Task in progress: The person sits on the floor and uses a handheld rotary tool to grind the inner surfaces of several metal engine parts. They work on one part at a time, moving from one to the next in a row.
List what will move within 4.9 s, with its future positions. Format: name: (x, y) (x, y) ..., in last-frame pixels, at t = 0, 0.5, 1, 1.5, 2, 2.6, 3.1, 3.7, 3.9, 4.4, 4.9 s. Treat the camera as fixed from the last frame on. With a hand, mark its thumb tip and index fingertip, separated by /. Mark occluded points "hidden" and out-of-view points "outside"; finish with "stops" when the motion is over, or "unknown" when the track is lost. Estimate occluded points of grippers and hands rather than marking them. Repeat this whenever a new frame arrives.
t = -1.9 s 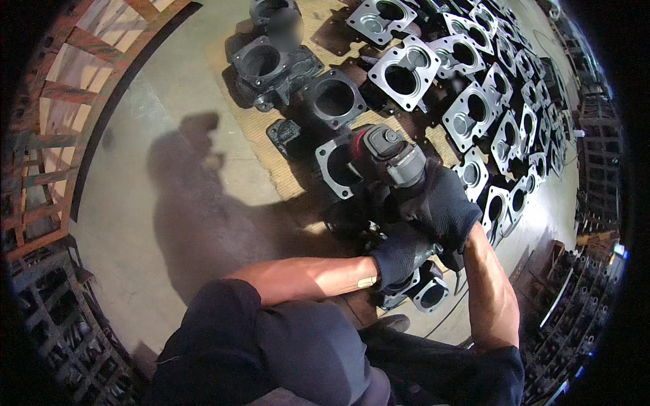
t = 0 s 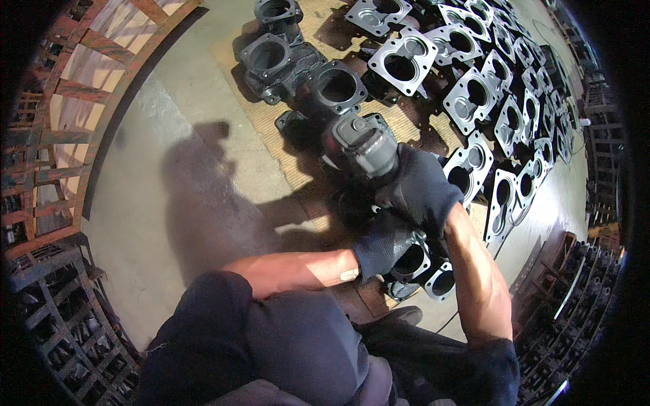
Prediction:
corded angle grinder: (381, 171) (407, 197) (409, 210) (422, 196) (423, 193) (422, 184) (418, 183) (429, 189) (402, 201) (403, 178) (403, 115)
left hand: (421, 239)/(423, 231) (434, 265)/(440, 259) (436, 271)/(440, 267) (446, 266)/(452, 257) (451, 252)/(453, 247) (449, 244)/(451, 242) (442, 244)/(444, 242) (445, 253)/(450, 249) (430, 267)/(437, 259) (433, 240)/(438, 232) (437, 188)/(436, 187)
right hand: (384, 198)/(390, 169) (405, 222)/(417, 191) (402, 231)/(417, 204) (421, 224)/(428, 192) (417, 214)/(422, 185) (419, 201)/(421, 176) (415, 202)/(419, 176) (421, 207)/(427, 183) (397, 225)/(404, 194) (396, 195)/(407, 172) (398, 139)/(402, 124)

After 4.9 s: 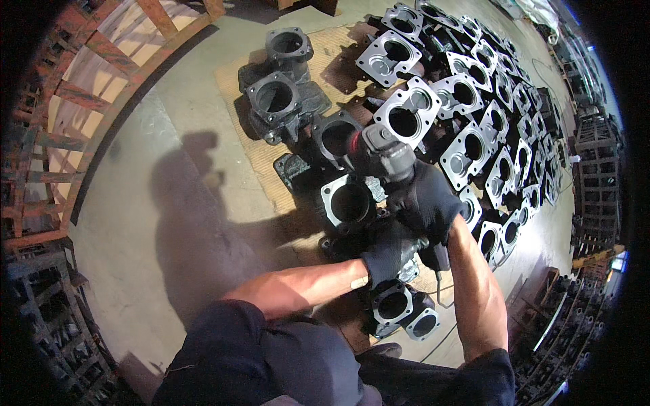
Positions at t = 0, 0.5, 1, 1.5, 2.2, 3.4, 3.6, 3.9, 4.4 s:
corded angle grinder: (400, 173) (401, 164) (383, 145) (369, 159) (367, 146) (366, 178) (379, 194) (386, 192) (405, 179)
left hand: (425, 243)/(424, 241) (431, 229)/(428, 225) (414, 211)/(416, 209) (407, 222)/(409, 219) (401, 214)/(404, 211) (401, 252)/(403, 252) (411, 262)/(413, 253) (414, 268)/(418, 253) (422, 258)/(422, 258)
right hand: (393, 198)/(399, 182) (395, 181)/(400, 168) (376, 162)/(382, 150) (366, 177)/(370, 160) (365, 167)/(373, 153) (367, 205)/(373, 183) (375, 216)/(382, 193) (380, 218)/(389, 194) (399, 203)/(405, 187)

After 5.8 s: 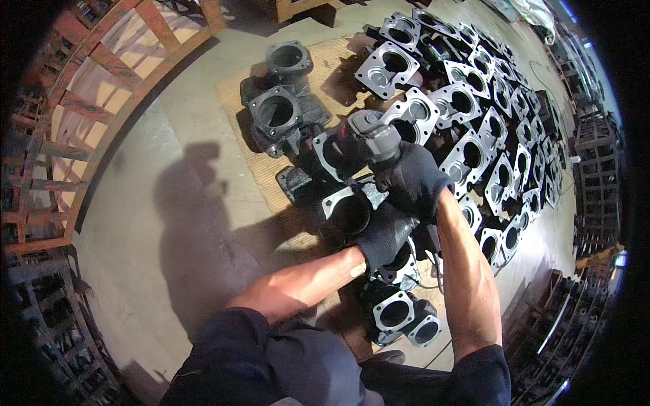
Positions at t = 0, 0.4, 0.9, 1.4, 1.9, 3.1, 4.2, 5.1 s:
corded angle grinder: (387, 154) (386, 149) (396, 158) (381, 212) (373, 210) (470, 196) (360, 148) (323, 159)
left hand: (416, 223)/(417, 222) (416, 216)/(419, 211) (423, 231)/(421, 232) (411, 274)/(414, 267) (400, 277)/(406, 272) (481, 258)/(483, 246) (401, 225)/(408, 218) (387, 231)/(394, 217)
right hand: (386, 177)/(390, 167) (382, 172)/(384, 157) (398, 185)/(395, 174) (380, 233)/(386, 210) (370, 232)/(378, 209) (457, 210)/(461, 195) (353, 166)/(357, 142) (321, 172)/(328, 145)

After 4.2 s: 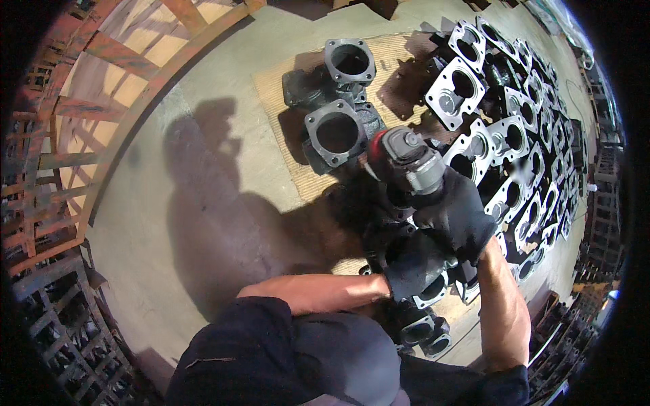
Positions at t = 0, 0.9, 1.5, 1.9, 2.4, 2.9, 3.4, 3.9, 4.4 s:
corded angle grinder: (426, 184) (386, 188) (393, 160) (373, 134) (361, 143) (356, 143) (408, 154) (407, 142) (361, 206)
left hand: (447, 266)/(453, 258) (432, 268)/(440, 253) (433, 236)/(434, 231) (420, 214)/(427, 211) (416, 222)/(424, 214) (408, 222)/(416, 212) (432, 235)/(437, 224) (435, 224)/(439, 208) (395, 277)/(404, 261)
right hand: (420, 211)/(425, 181) (389, 214)/(397, 181) (392, 188)/(395, 162) (380, 158)/(383, 134) (370, 166)/(377, 139) (366, 165)/(373, 141) (403, 173)/(406, 154) (405, 169)/(407, 149) (361, 234)/(376, 202)

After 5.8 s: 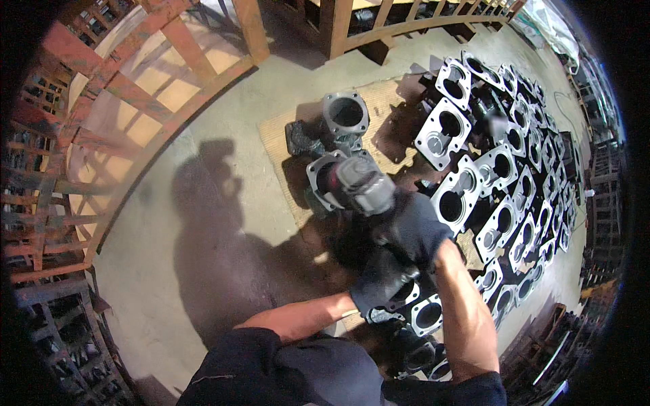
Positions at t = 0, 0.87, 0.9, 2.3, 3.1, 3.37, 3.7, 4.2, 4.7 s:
corded angle grinder: (378, 202) (595, 201) (589, 185) (547, 191) (422, 149) (417, 146) (398, 139) (407, 145) (402, 150)
left hand: (418, 267)/(418, 253) (541, 262)/(553, 256) (537, 253)/(550, 246) (546, 254)/(541, 233) (457, 208)/(452, 190) (457, 205)/(453, 192) (451, 195)/(447, 180) (456, 202)/(452, 184) (450, 212)/(448, 197)
right hand: (379, 227)/(387, 207) (507, 204)/(504, 178) (509, 197)/(505, 170) (590, 304)/(581, 299) (420, 173)/(421, 158) (420, 176)/(414, 158) (402, 163)/(403, 143) (410, 168)/(412, 145) (406, 174)/(409, 147)

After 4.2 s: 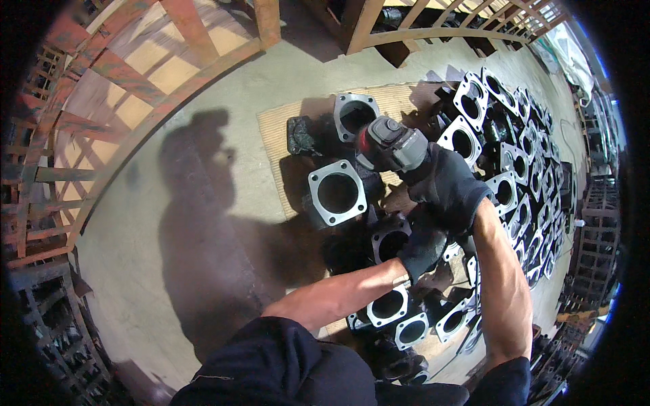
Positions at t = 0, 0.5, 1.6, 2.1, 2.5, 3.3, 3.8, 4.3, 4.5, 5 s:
corded angle grinder: (412, 160) (407, 165) (388, 128) (391, 156) (413, 142) (418, 140) (400, 127) (413, 173) (408, 178) (374, 132)
left hand: (452, 224)/(450, 205) (445, 233)/(445, 218) (433, 180)/(436, 175) (434, 212)/(434, 198) (445, 201)/(445, 190) (444, 197)/(444, 186) (434, 182)/(437, 180) (430, 245)/(432, 224) (429, 250)/(433, 231) (408, 192)/(405, 181)
right hand: (414, 188)/(419, 163) (409, 193)/(415, 164) (395, 153)/(397, 137) (398, 188)/(401, 159) (410, 163)/(414, 148) (414, 164)/(418, 152) (401, 156)/(406, 142) (412, 197)/(417, 181) (407, 203)/(414, 183) (378, 153)/(383, 142)

